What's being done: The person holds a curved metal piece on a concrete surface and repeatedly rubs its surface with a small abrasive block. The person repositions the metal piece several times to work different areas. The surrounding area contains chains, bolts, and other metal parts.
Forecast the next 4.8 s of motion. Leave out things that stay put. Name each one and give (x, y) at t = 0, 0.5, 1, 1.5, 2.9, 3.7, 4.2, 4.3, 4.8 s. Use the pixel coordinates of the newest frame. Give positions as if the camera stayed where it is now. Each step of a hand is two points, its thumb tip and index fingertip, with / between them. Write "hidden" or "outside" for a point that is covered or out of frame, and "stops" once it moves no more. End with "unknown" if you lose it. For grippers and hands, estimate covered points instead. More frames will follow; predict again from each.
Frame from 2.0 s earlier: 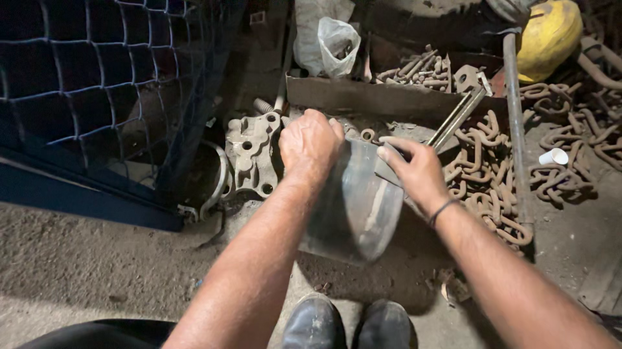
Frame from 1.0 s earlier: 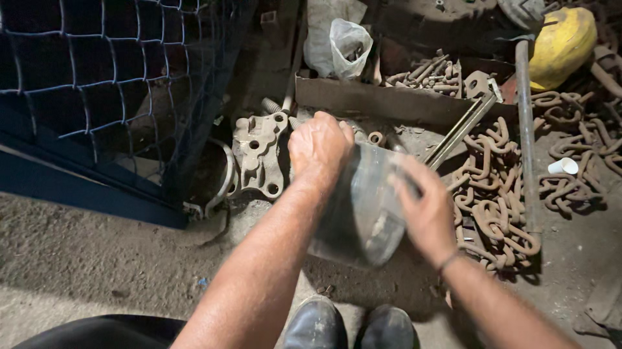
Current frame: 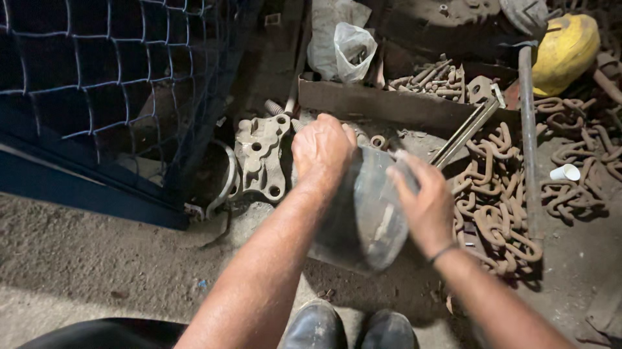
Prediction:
small gray abrasive pad: (405, 179) (388, 169) (380, 223) (408, 179) (418, 198) (412, 167) (407, 172) (409, 183) (401, 185)
left hand: (341, 125)/(327, 134) (337, 127)/(327, 139) (331, 142)/(330, 145) (325, 148)/(325, 151) (328, 143)/(328, 145) (329, 137)/(329, 138) stops
right hand: (391, 176)/(399, 157) (378, 161)/(380, 147) (362, 242)/(366, 202) (399, 184)/(397, 158) (409, 192)/(406, 175) (403, 163)/(399, 144) (399, 160)/(402, 141) (397, 180)/(398, 157) (392, 175)/(400, 150)

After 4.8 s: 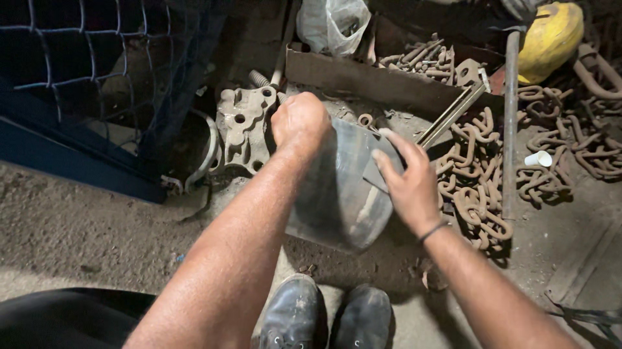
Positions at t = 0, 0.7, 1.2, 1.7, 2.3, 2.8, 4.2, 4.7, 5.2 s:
small gray abrasive pad: (383, 167) (374, 209) (376, 206) (381, 199) (372, 212) (370, 212) (387, 183) (388, 174) (384, 162)
right hand: (375, 156)/(384, 132) (367, 196)/(374, 167) (372, 190)/(379, 164) (375, 187)/(381, 158) (367, 204)/(375, 174) (367, 199)/(373, 169) (375, 176)/(385, 149) (375, 167)/(380, 139) (377, 154)/(384, 132)

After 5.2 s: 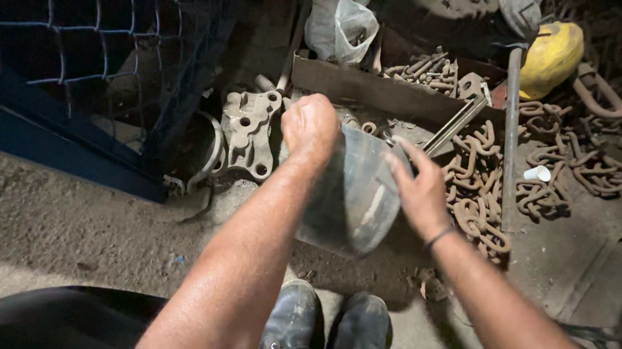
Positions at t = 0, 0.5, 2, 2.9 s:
small gray abrasive pad: (395, 167) (391, 164) (376, 161) (409, 165)
left hand: (317, 108)/(318, 113) (322, 116)/(323, 120) (321, 125)/(316, 140) (316, 128)/(315, 144)
right hand: (388, 158)/(394, 137) (385, 154)/(390, 137) (368, 152)/(369, 135) (403, 168)/(406, 156)

